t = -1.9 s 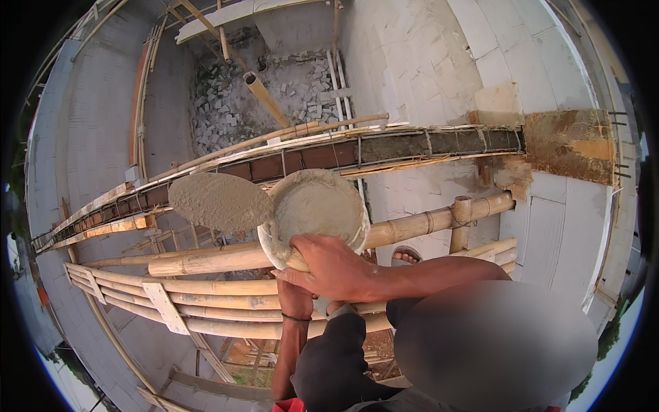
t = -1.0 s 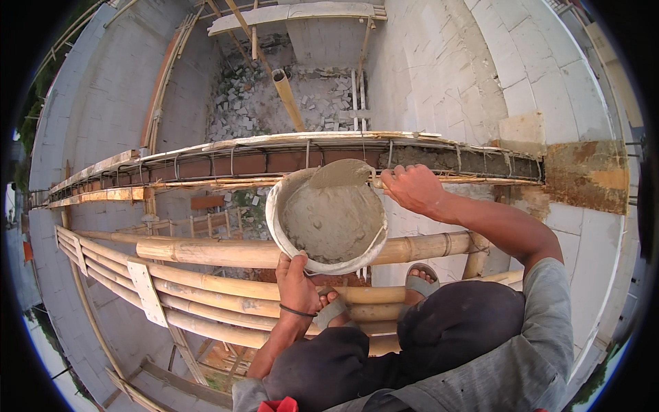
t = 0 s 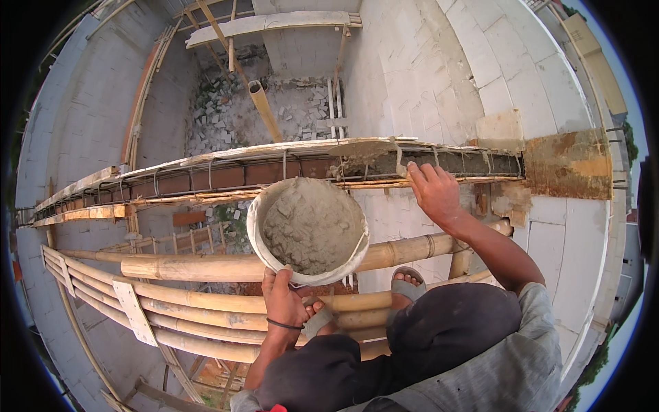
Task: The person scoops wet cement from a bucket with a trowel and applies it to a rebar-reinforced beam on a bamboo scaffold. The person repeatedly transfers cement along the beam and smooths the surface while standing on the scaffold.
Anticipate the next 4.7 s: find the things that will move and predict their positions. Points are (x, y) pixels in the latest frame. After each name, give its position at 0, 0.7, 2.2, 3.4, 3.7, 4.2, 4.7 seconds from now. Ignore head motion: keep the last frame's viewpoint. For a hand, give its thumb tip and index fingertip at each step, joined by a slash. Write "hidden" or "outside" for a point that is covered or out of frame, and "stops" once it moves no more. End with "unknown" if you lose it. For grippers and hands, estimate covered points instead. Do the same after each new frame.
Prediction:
wooden-handled trowel: (379, 154) (340, 221) (342, 216) (345, 230) (344, 202) (382, 156) (332, 217)
right hand: (413, 182)/(411, 164) (370, 224)/(374, 214) (382, 219)/(386, 219) (368, 233)/(375, 229) (394, 214)/(394, 206) (421, 189)/(422, 171) (361, 222)/(363, 210)

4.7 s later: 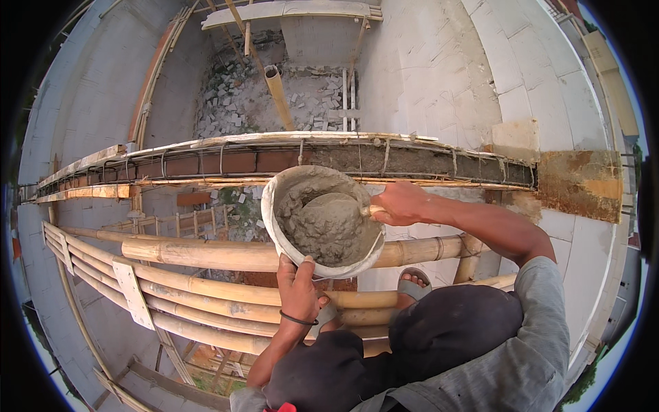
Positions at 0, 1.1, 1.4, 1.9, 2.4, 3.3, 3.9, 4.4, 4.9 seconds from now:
white plastic bucket: (323, 221) (277, 241) (278, 249) (279, 252) (256, 250) (264, 255) (262, 251) (239, 243) (247, 248)
wooden-handled trowel: (346, 211) (306, 183) (312, 216) (308, 252) (274, 163) (281, 244) (296, 250) (271, 158) (269, 198)
left hand: (310, 262)/(305, 243) (259, 282)/(254, 265) (260, 289)/(260, 276) (260, 286)/(260, 276) (238, 286)/(238, 274) (254, 287)/(256, 284) (247, 281)/(248, 274) (222, 278)/(222, 271) (220, 284)/(221, 275)
right hand: (376, 220)/(378, 207) (367, 191)/(360, 177) (341, 218)/(344, 211) (331, 249)/(346, 241) (326, 186)/(323, 172) (330, 235)/(314, 220) (326, 250)/(329, 243) (326, 185)/(317, 165) (340, 209)/(324, 191)

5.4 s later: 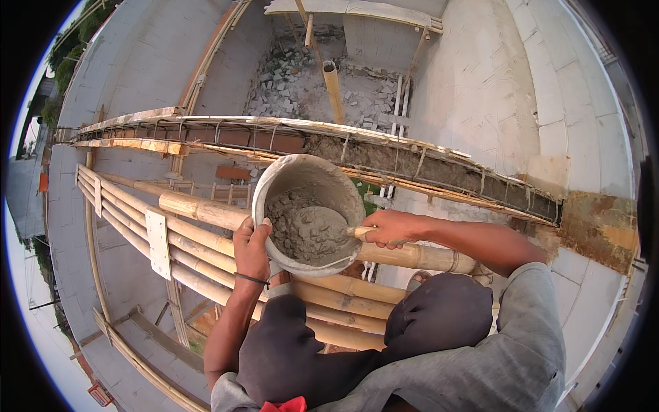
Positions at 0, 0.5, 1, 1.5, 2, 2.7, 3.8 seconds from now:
white plastic bucket: (308, 214) (267, 196) (253, 192) (237, 190) (239, 202) (231, 200) (229, 204)
wooden-handled trowel: (334, 227) (350, 154) (283, 157) (257, 174) (280, 193) (246, 195) (265, 198)
left hand: (265, 223)/(270, 219) (227, 215)/(232, 204) (223, 210)/(228, 207) (221, 213)/(222, 216) (226, 224)/(225, 228) (204, 221)/(208, 215) (214, 229)/(214, 235)
right hand: (368, 239)/(367, 241) (391, 194)/(385, 173) (328, 193)/(316, 173) (288, 208)/(278, 188) (306, 216)/(307, 204) (285, 210)/(287, 212) (291, 209)/(294, 203)

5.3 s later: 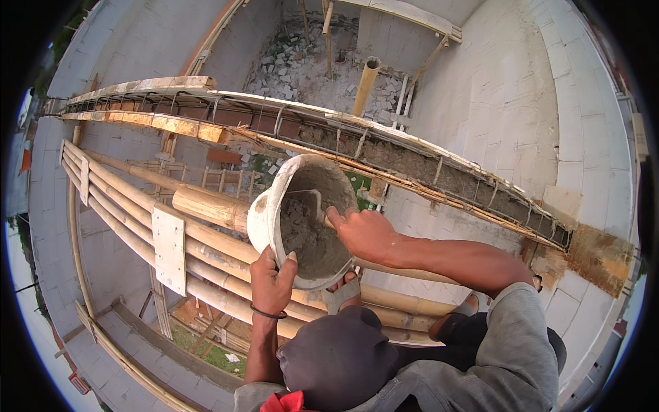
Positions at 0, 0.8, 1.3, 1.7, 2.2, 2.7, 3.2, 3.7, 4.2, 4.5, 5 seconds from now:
white plastic bucket: (305, 220) (310, 224) (306, 230) (274, 213) (262, 219) (294, 219) (294, 228) (263, 223) (286, 216) (293, 224) (277, 224)
wooden-handled trowel: (312, 196) (340, 190) (317, 246) (295, 213) (346, 135) (308, 196) (304, 241) (318, 170) (324, 183) (334, 206) (306, 208)
left hand: (289, 255)/(290, 251) (308, 255)/(304, 258) (282, 266)/(281, 268) (237, 252)/(236, 242) (231, 260)/(230, 252) (288, 252)/(289, 253) (264, 261)/(266, 262) (214, 255)/(227, 248) (251, 238)/(258, 244) (276, 242)/(274, 255) (224, 251)/(237, 249)
right hand: (349, 241)/(339, 216) (369, 237)/(364, 214) (351, 270)/(348, 265) (346, 248)/(338, 245) (367, 189)/(366, 159) (347, 236)/(331, 208) (342, 259)/(334, 255) (394, 244)/(378, 211) (391, 219)/(378, 191) (370, 226)/(359, 212) (394, 245)/(375, 222)

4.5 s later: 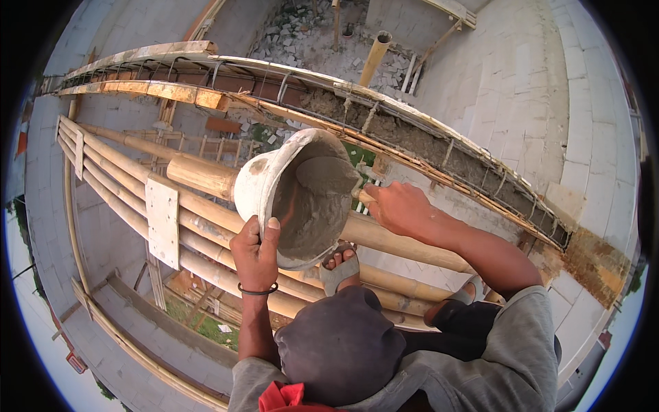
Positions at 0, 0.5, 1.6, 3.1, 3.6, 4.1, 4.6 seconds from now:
white plastic bucket: (295, 198) (276, 197) (289, 193) (242, 186) (243, 196) stops
wooden-handled trowel: (338, 180) (310, 181) (275, 198) (402, 158) (349, 100) (316, 96) (297, 100)
left hand: (275, 217)/(272, 231) (219, 225)/(232, 223) (241, 184)/(244, 198) (187, 213)/(200, 210) (197, 219)/(210, 234) (197, 225)/(209, 232) (194, 222)/(207, 227)
right hand: (375, 205)/(364, 188) (402, 228)/(383, 201) (340, 225)/(317, 198) (436, 217)/(443, 191) (392, 130)/(387, 113) (332, 116)/(336, 115) (293, 124)/(300, 113)

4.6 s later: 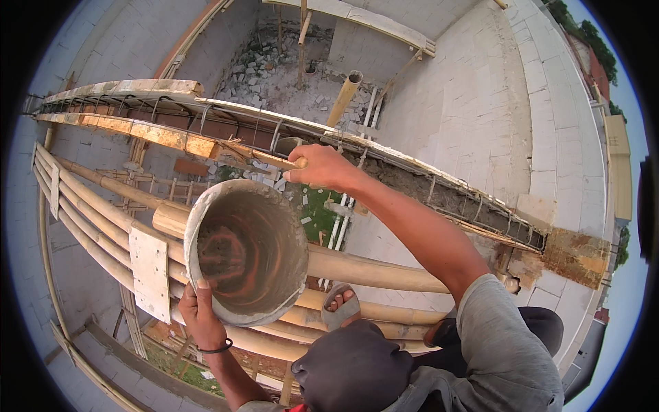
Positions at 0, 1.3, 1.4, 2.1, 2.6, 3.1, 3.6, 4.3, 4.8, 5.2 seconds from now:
white plastic bucket: (246, 252) (243, 248) (241, 249) (234, 245) (237, 245) (238, 244) (243, 242) (232, 250) (222, 247) (211, 245)
wooden-handled trowel: (292, 149) (309, 144) (307, 145) (413, 178) (376, 168) (387, 173) (334, 145) (317, 143) (356, 141) (479, 197)
left hand: (200, 280)/(213, 284) (183, 269)/(191, 264) (180, 269)/(188, 265) (172, 261)/(176, 257) (173, 255)/(180, 249) (174, 255)/(182, 249) (182, 262)/(192, 256) (166, 270)/(173, 263) (163, 260)/(167, 260) (155, 253)/(156, 253)
right hand: (291, 175)/(294, 163) (292, 175)/(292, 175) (294, 176)/(293, 175) (401, 214)/(402, 198) (386, 205)/(385, 194) (386, 199)/(386, 189) (347, 194)/(344, 177) (320, 165)/(316, 162) (356, 182)/(356, 172) (485, 227)/(485, 215)

